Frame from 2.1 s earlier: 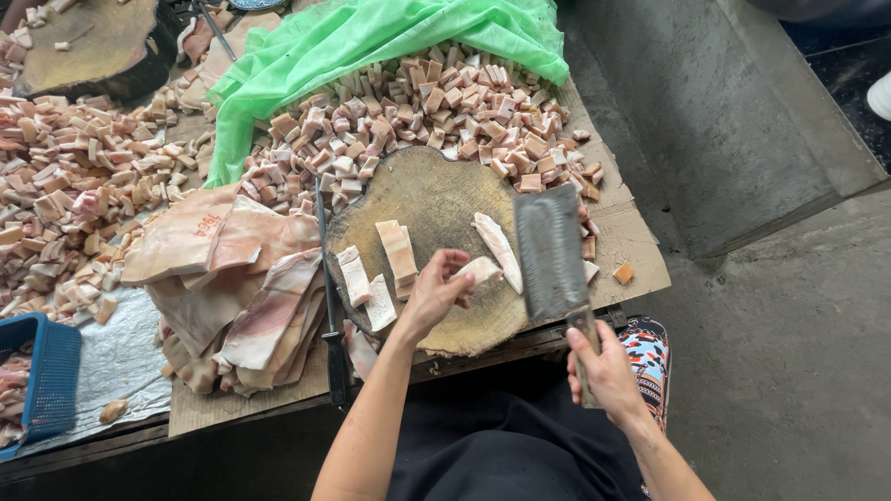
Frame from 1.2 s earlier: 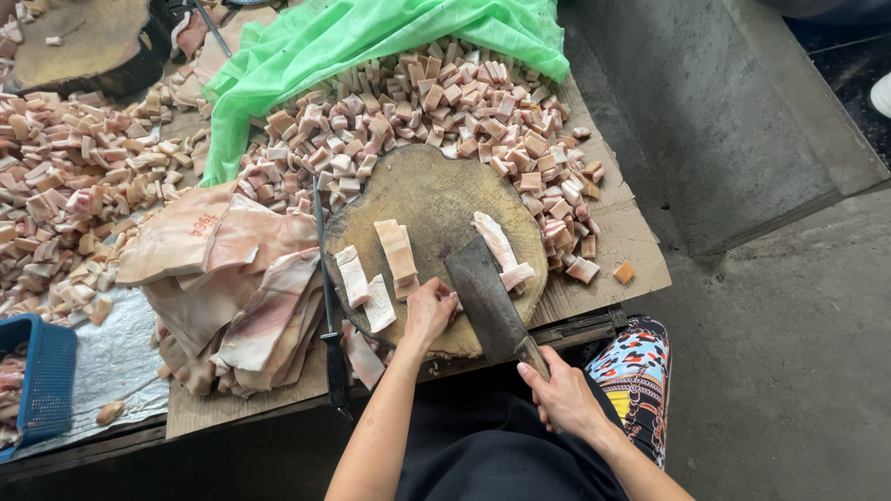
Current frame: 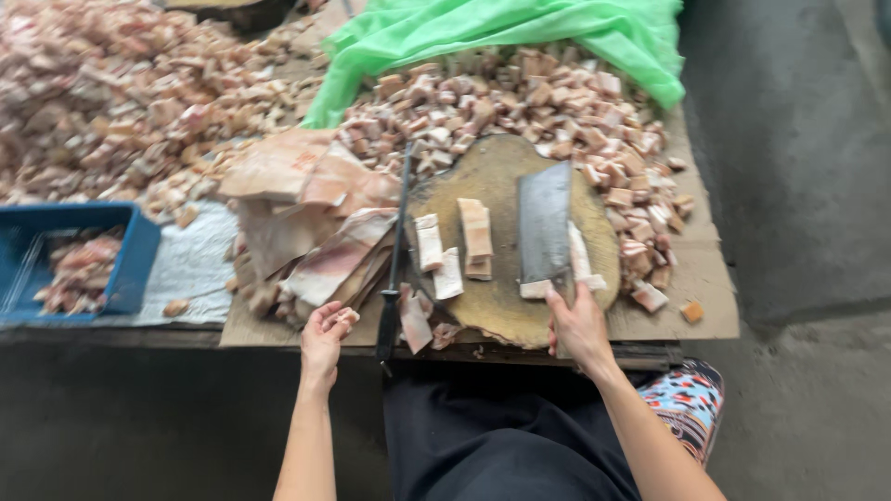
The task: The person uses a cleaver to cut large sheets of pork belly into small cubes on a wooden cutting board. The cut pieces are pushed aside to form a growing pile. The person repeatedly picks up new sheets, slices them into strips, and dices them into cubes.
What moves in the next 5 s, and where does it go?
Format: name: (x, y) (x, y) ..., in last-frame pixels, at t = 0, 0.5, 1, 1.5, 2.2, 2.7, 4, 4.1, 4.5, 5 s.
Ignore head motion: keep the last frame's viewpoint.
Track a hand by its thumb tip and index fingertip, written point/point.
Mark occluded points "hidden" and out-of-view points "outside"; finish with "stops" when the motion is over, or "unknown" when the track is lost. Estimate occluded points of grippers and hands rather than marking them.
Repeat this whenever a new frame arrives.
steel cleaver: (547, 244) (405, 325) (419, 329) (570, 261) (578, 279) (579, 279) (563, 251) (565, 246) (557, 281) (588, 231)
small pork scrap: (344, 319) (340, 343) hidden hidden hidden hidden hidden hidden hidden hidden
left hand: (348, 317)/(341, 304) (334, 340)/(332, 338) (143, 318)/(158, 317) (429, 284)/(433, 277) (536, 295)/(530, 279) (521, 302)/(511, 292) (506, 298)/(503, 288) (511, 297)/(508, 287) (513, 294)/(510, 286) (520, 291)/(516, 288)
right hand: (549, 290)/(560, 287) (441, 370)/(449, 368) (454, 374)/(464, 370) (580, 331)/(588, 321) (593, 340)/(609, 325) (601, 343)/(615, 328) (578, 304)/(594, 293) (584, 303)/(597, 291) (575, 341)/(595, 326) (594, 320)/(607, 315)

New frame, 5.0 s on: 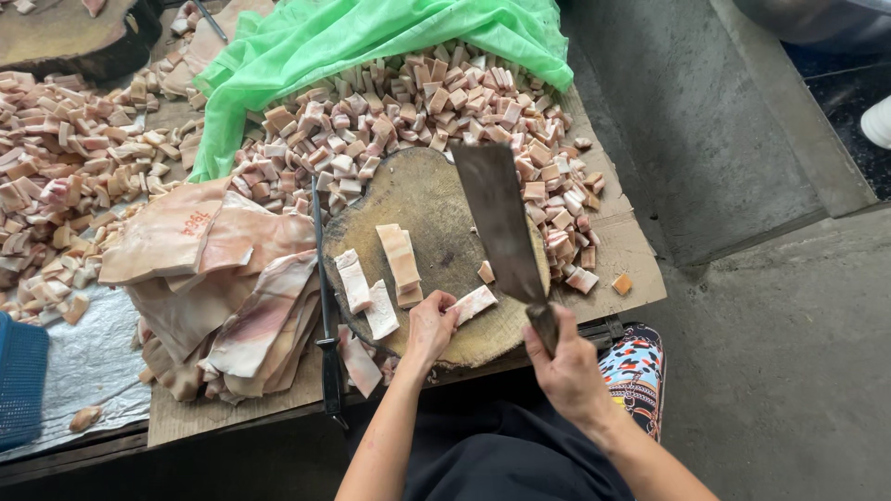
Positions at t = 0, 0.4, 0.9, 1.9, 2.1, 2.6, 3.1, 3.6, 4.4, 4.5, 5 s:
steel cleaver: (507, 239) (492, 271) (481, 293) (518, 345) (484, 333) (526, 292) (506, 303) (502, 296) (505, 308) (508, 291) (494, 310)
long white pork strip: (506, 258) (506, 258) (506, 258) (475, 219) (418, 210) (461, 297) (459, 303) stops
left hand: (456, 307)/(452, 303) (455, 304)/(452, 298) (454, 303)/(447, 295) (464, 209)/(457, 194) (426, 213)/(423, 203) (435, 310)/(430, 303) (431, 313)/(425, 309) (448, 320)/(443, 315) stops
right hand: (529, 333)/(541, 322) (524, 332)/(534, 319) (519, 356)/(526, 348) (573, 422)/(575, 391) (539, 398)/(542, 378) (554, 361)/(560, 343) (540, 370)/(552, 352) (537, 372)/(550, 348) (546, 376)/(556, 363) (548, 365)/(557, 346) (532, 378)/(544, 360)

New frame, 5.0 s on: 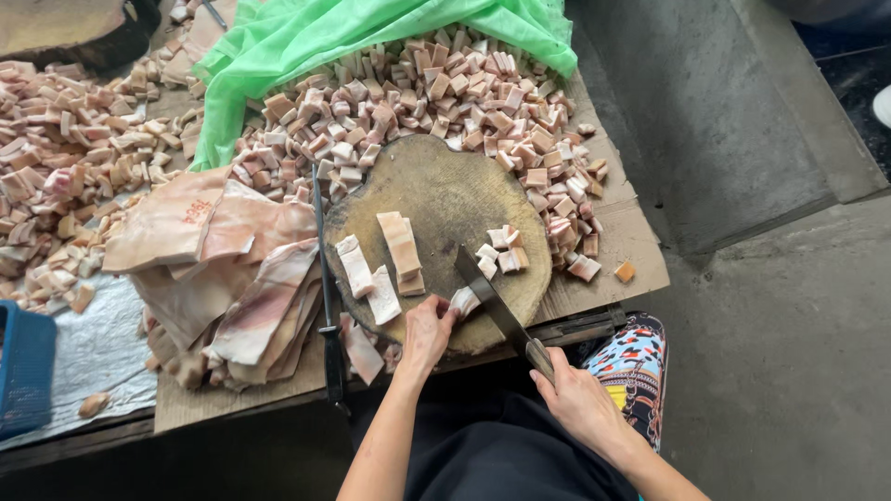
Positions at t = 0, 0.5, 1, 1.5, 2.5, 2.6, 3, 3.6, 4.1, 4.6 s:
steel cleaver: (494, 303) (500, 269) (487, 273) (555, 280) (516, 279) (508, 274) (496, 297) (489, 303) (484, 299) (504, 242)
flat white pork strip: (355, 264) (355, 264) (355, 264) (355, 264) (473, 306) (471, 309) (466, 313) (465, 307) stops
left hand: (454, 313)/(446, 310) (464, 312)/(456, 309) (472, 325)/(455, 307) (460, 251)/(431, 217) (445, 314)/(442, 313) (442, 314)/(437, 307) (444, 315)/(438, 310) (440, 316)/(435, 308) (445, 313)/(438, 307) (451, 303)/(447, 298)
right hand: (532, 370)/(544, 352) (535, 367)/(545, 343) (523, 346)/(533, 329) (560, 354)/(579, 335) (554, 361)/(564, 339) (553, 364)/(560, 339) (537, 368)/(547, 349) (529, 372)/(541, 346) (521, 371)/(533, 348) (545, 348)/(556, 324)

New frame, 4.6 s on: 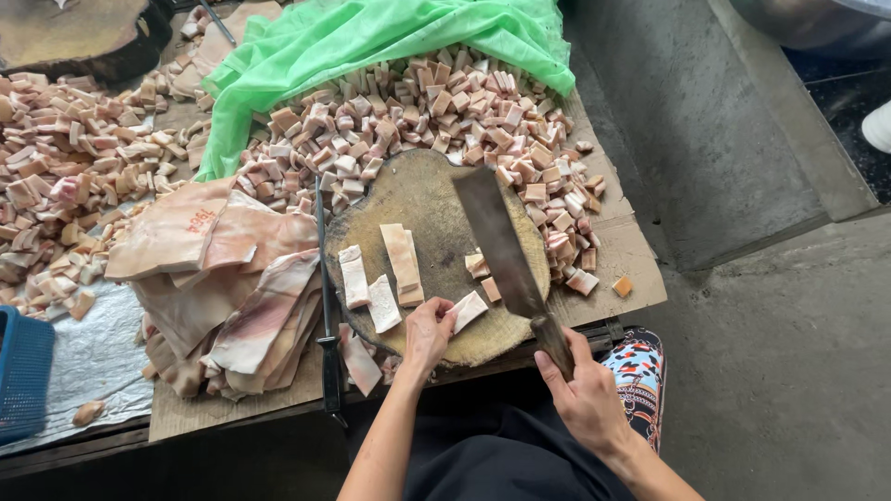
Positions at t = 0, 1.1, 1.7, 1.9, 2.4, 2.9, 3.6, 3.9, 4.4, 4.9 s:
steel cleaver: (504, 252) (480, 299) (489, 337) (498, 299) (508, 288) (485, 260) (478, 299) (492, 273) (486, 293) (475, 312)
tan pork strip: (400, 256) (400, 256) (396, 253) (385, 252) (440, 287) (465, 310) (464, 321) (463, 321) (464, 314) (466, 323)
small heap of pork cubes: (479, 263) (479, 263) (479, 263) (502, 258) stops
left hand: (451, 312)/(448, 308) (468, 318)/(454, 294) (415, 272)/(385, 267) (390, 267)/(376, 277) (424, 307)/(429, 304) (436, 325)/(429, 314) (447, 327)/(440, 318) (448, 324)/(444, 315) (450, 319)/(447, 314) (455, 322)/(445, 302)
right hand: (545, 358)/(556, 334) (525, 365)/(531, 351) (553, 400)/(553, 371) (544, 364)/(552, 346) (538, 354)/(550, 343) (525, 354)/(533, 335) (514, 368)/(528, 353) (532, 353)/(541, 335) (527, 357)/(536, 340) (507, 372)/(519, 351)

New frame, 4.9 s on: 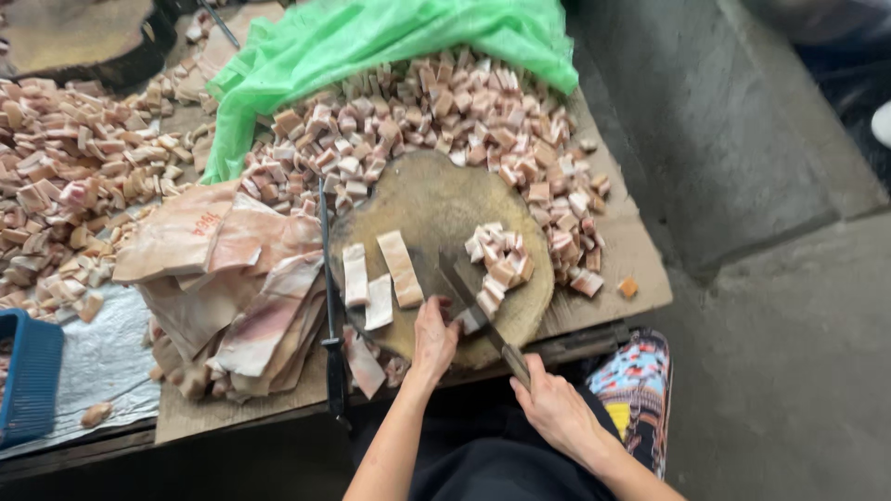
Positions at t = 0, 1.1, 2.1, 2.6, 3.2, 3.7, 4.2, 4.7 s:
steel cleaver: (476, 309) (549, 270) (490, 239) (492, 271) (493, 277) (476, 292) (469, 293) (478, 239)
tan pork strip: (400, 269) (398, 255) (450, 319) (439, 321) (437, 326) (442, 319) (446, 314) (445, 309)
left hand: (456, 319)/(447, 300) (428, 288)/(384, 257) (429, 321)/(425, 311) (434, 326)/(430, 315) (439, 326)/(435, 317) (447, 319)/(440, 312) (451, 315)/(444, 309) (438, 308)/(437, 294)
right hand: (509, 370)/(520, 348) (558, 343)/(575, 335) (538, 345)/(546, 323) (526, 337)/(537, 320) (528, 346)/(535, 335) (511, 353)/(523, 337) (503, 358)/(515, 333) (516, 347)/(526, 323)

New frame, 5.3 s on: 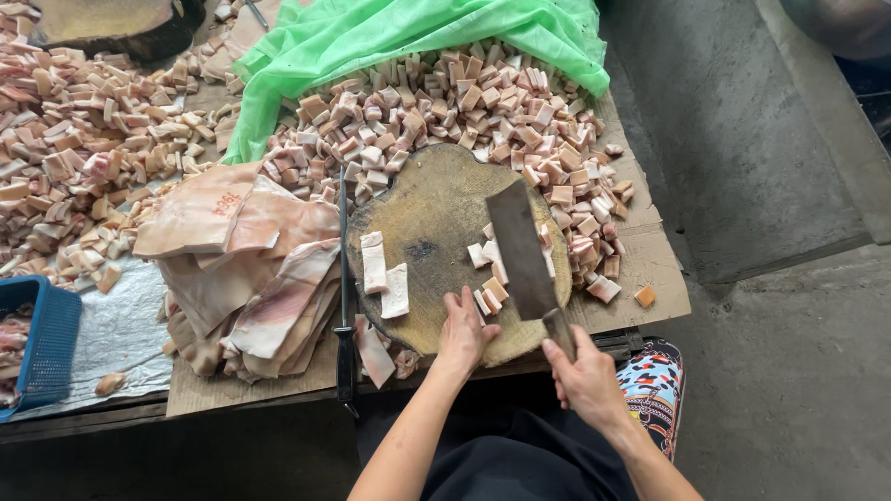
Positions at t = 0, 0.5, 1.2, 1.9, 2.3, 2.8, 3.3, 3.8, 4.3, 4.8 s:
steel cleaver: (525, 259) (535, 294) (522, 300) (479, 264) (488, 268) (488, 291) (474, 304) (504, 271) (511, 302) (508, 292)
flat white pork strip: (373, 262) (373, 262) (402, 262) (461, 317) (468, 317) (471, 322) (471, 327) hidden hidden hidden
short white pork piece: (395, 291) (395, 291) (395, 291) (395, 291) (395, 291) (395, 291) (395, 291) (395, 291) (411, 292) (467, 315)
left hand: (497, 331)/(465, 288) (453, 258)/(436, 224) (404, 272)/(389, 255) (443, 323)/(435, 316) (452, 321)/(447, 315) (458, 317)/(454, 312) (461, 322)/(454, 309) (420, 292)/(415, 277) (419, 307)/(402, 302) (451, 315)/(444, 313)
right hand: (547, 344)/(549, 338) (557, 374)/(563, 366) (546, 375)/(558, 362) (514, 353)/(523, 336) (529, 353)/(537, 332) (529, 362)/(538, 346) (510, 373)/(526, 353) (542, 363)/(549, 347) (547, 373)/(559, 358) (541, 360)/(550, 346)

